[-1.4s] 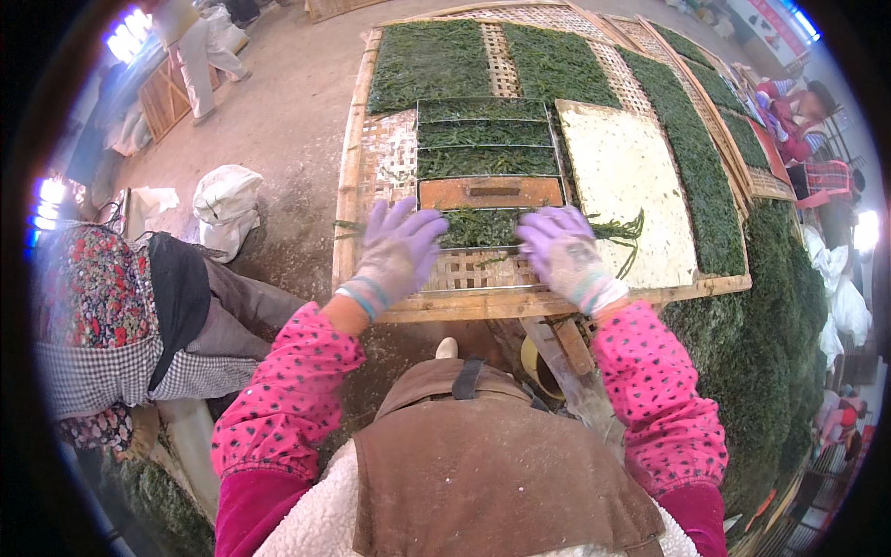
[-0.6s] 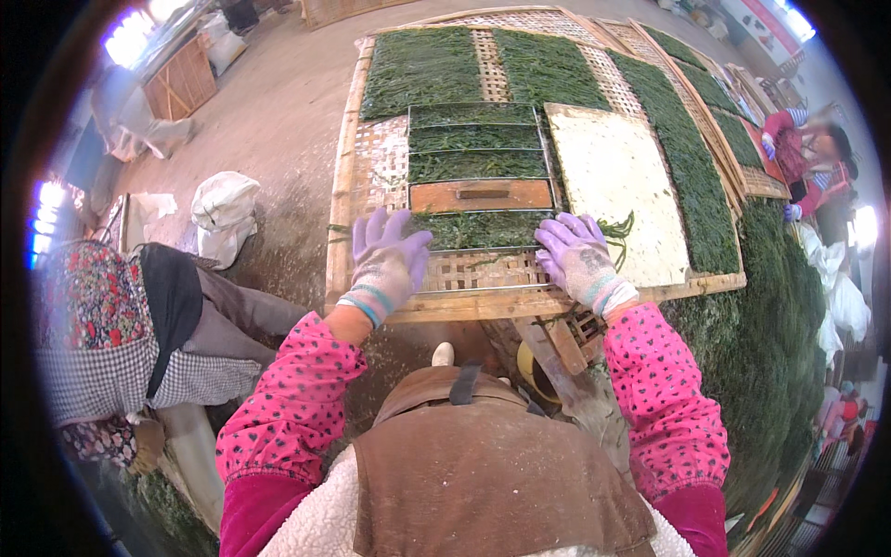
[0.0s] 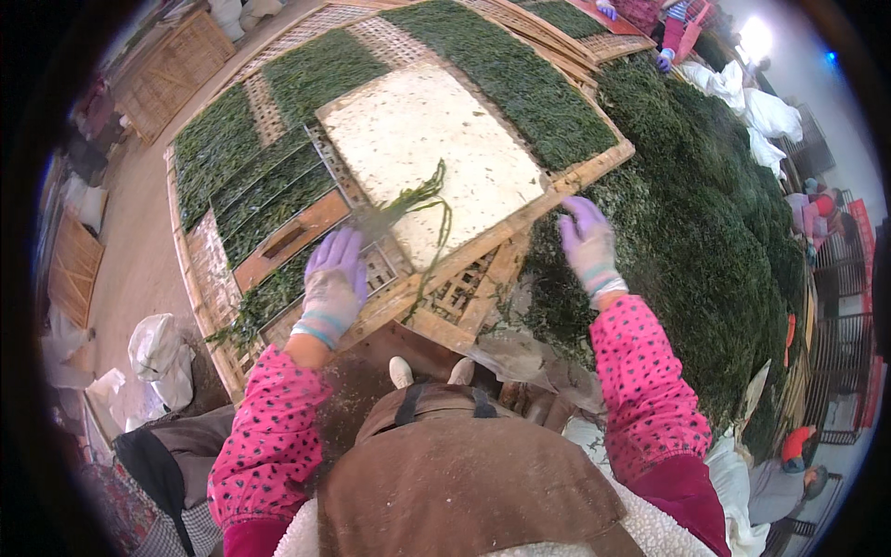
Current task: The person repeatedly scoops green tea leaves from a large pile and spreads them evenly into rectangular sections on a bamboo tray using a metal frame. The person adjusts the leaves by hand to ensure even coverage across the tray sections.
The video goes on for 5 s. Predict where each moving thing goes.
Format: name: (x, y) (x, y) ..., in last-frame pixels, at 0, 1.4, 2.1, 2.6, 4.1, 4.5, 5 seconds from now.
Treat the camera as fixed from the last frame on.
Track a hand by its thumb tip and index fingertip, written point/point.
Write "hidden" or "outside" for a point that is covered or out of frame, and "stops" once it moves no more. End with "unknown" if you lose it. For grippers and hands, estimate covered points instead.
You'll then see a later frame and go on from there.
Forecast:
bundle of green leaf strands: (285, 285) (271, 295) (310, 267) (299, 280) (282, 293) (319, 263) (317, 264)
left hand: (359, 264)/(357, 234) (336, 276)/(336, 248) (263, 314)/(260, 298) (370, 258)/(370, 230) (234, 306)/(231, 291) (269, 342)/(242, 302) (258, 285)/(258, 272)
right hand: (563, 218)/(564, 199) (635, 191)/(628, 175) (373, 233)/(360, 222) (411, 236)/(398, 215) (315, 301)/(307, 279) (286, 332)/(273, 306) (285, 332)/(283, 315)

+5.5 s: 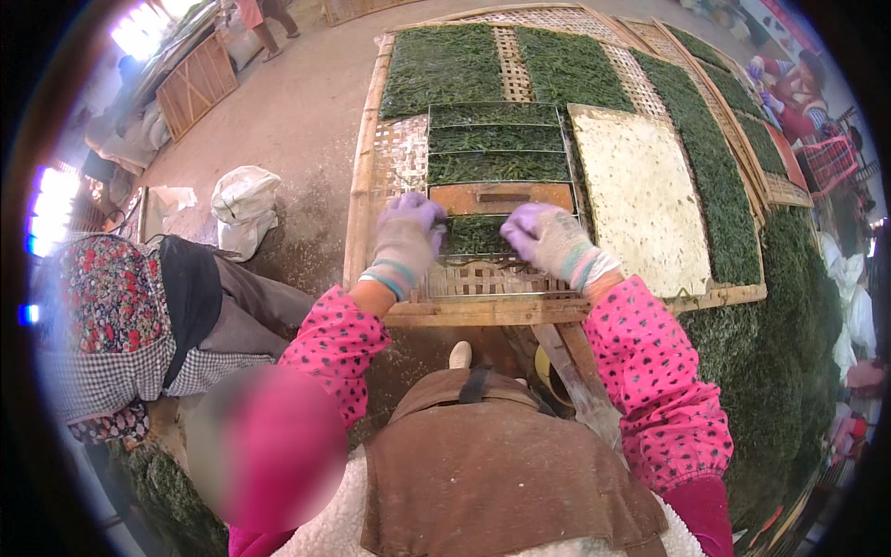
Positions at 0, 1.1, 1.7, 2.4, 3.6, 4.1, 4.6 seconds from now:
wooden press board with handle: (501, 198) (501, 198) (501, 198) (486, 196) (510, 230) (536, 232) (536, 232)
bundle of green leaf strands: (477, 234) (512, 233) (463, 231) (483, 233) hidden hidden hidden
left hand: (434, 232)/(439, 209) (494, 245)/(503, 228) (511, 266)/(522, 260) (447, 236)/(426, 211) (503, 219)/(506, 203) (678, 320)/(705, 300) (682, 438)/(699, 426)
right hand: (505, 230)/(512, 231) (536, 249)/(527, 244) (564, 249)/(555, 236) (500, 197)/(492, 173) (635, 278)/(641, 258) (672, 487)/(680, 486) (650, 495)/(656, 493)

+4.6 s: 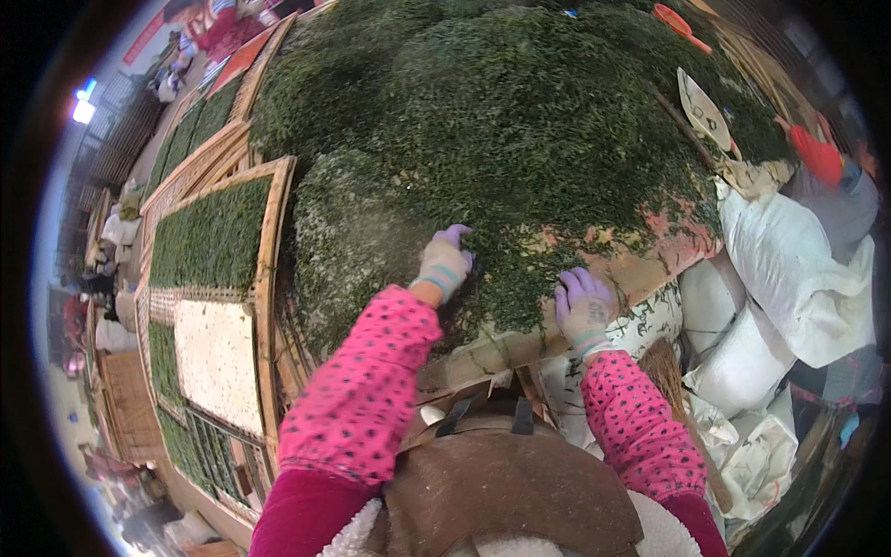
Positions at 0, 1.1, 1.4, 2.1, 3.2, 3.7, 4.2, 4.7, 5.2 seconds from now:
bundle of green leaf strands: hidden hidden (472, 146) outside outside outside (519, 101) (456, 40) (246, 26)
left hand: (474, 253)/(465, 220) (356, 422)/(353, 407) (350, 407)/(350, 389) (350, 373)/(353, 352) (389, 308)/(399, 280) (421, 12)/(527, 6) (549, 45)/(571, 65) outside unknown
right hand: (560, 290)/(564, 276) (460, 179)/(447, 177) (496, 179)/(478, 164) unknown

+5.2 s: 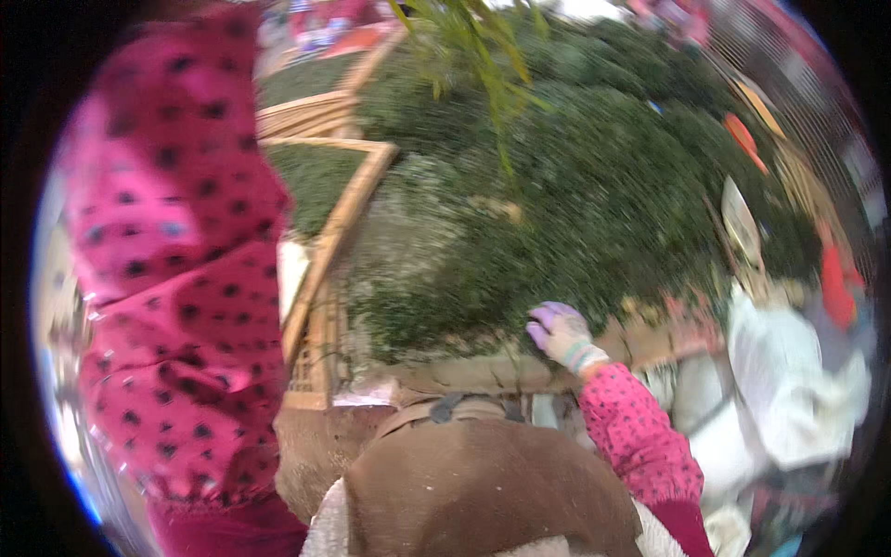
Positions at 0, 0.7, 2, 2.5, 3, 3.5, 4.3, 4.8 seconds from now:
bundle of green leaf strands: (473, 42) (211, 150) (526, 238) (578, 178) (579, 79) (575, 30) (429, 236) (393, 240)
large loose clump of green leaves: hidden hidden outside (582, 263) hidden hidden hidden hidden
left hand: outside (142, 50)/(156, 39) (501, 140)/(586, 169) (606, 102)/(618, 108) outside outside (403, 194)/(448, 194) (322, 214)/(350, 198)
right hand: (533, 326)/(535, 314) (526, 277)/(515, 256) outside (611, 273)/(612, 238) (531, 277)/(536, 260) (575, 321)/(573, 307) (468, 177)/(445, 141) (453, 240)/(457, 223)

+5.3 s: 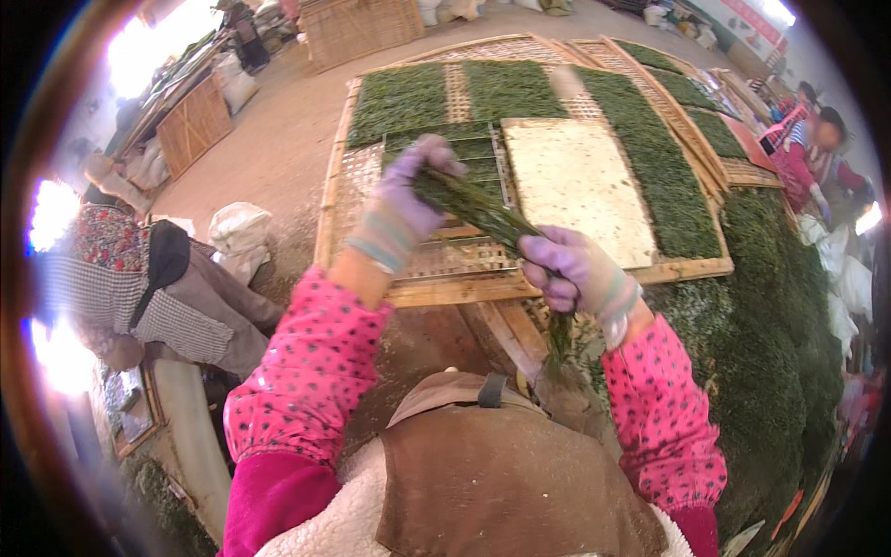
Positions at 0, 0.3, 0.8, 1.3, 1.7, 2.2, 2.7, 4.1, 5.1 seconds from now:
bundle of green leaf strands: (487, 216) (392, 255) (418, 267) (455, 262) (462, 260) (493, 251) (440, 254) (444, 253) (428, 260)
small tuft of green leaves: hidden hidden hidden hidden hidden hidden hidden (708, 333) (425, 243)
left hand: (418, 146)/(432, 138) (321, 238)/(334, 230) (353, 253)/(344, 236) (403, 261)/(384, 223) (387, 266)/(373, 229) (487, 275)/(489, 249) (479, 282)/(480, 252) (482, 278)/(485, 252) (385, 263)/(396, 243)
right hand: (529, 238)/(524, 249) (431, 254)/(441, 256) (468, 262)/(478, 269) (526, 254)/(534, 253) (634, 244)/(638, 237) (671, 398)/(685, 393) (653, 308)/(659, 298) (716, 335)/(721, 327) (467, 256)/(441, 237)

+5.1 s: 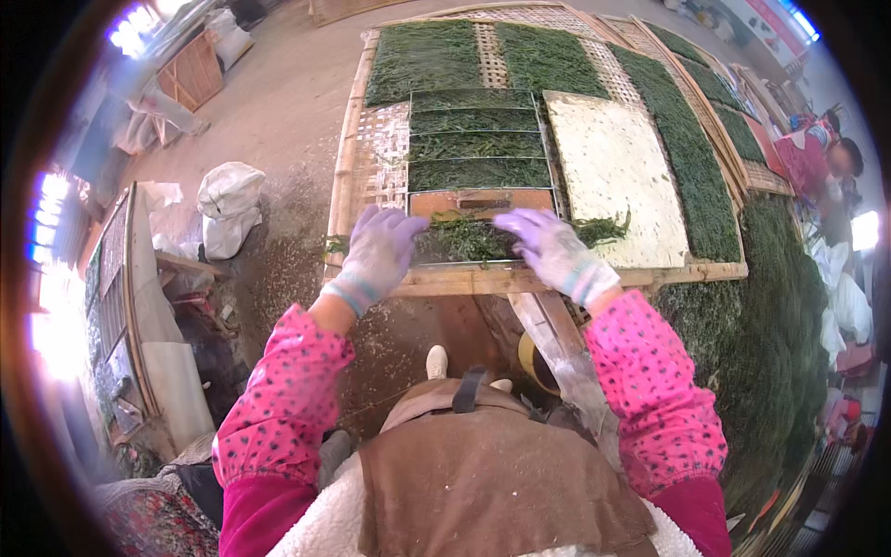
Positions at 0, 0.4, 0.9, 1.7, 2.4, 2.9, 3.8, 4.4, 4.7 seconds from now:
bundle of green leaf strands: (466, 242) (474, 242) (453, 242) (503, 239) (510, 237) (504, 238) (518, 239) (463, 243) (463, 244)
small tuft of green leaves: hidden hidden hidden (658, 312) (701, 334) (679, 301) (643, 226) (560, 235) hidden
left hand: (415, 243)/(429, 220) (438, 268)/(450, 241) (429, 246)/(423, 216) (473, 266)/(483, 238) (479, 260)/(486, 236) (478, 266)/(485, 239) (500, 249)/(510, 226) (537, 261)/(545, 234) (542, 266)/(549, 239)
right hand: (509, 240)/(483, 217) (511, 267)/(500, 243) (473, 268)/(470, 243) (646, 320)/(656, 305) (715, 334)/(717, 323) (667, 321)/(676, 304) (678, 235)/(678, 215) (573, 258)/(570, 219) (570, 252)/(566, 226)

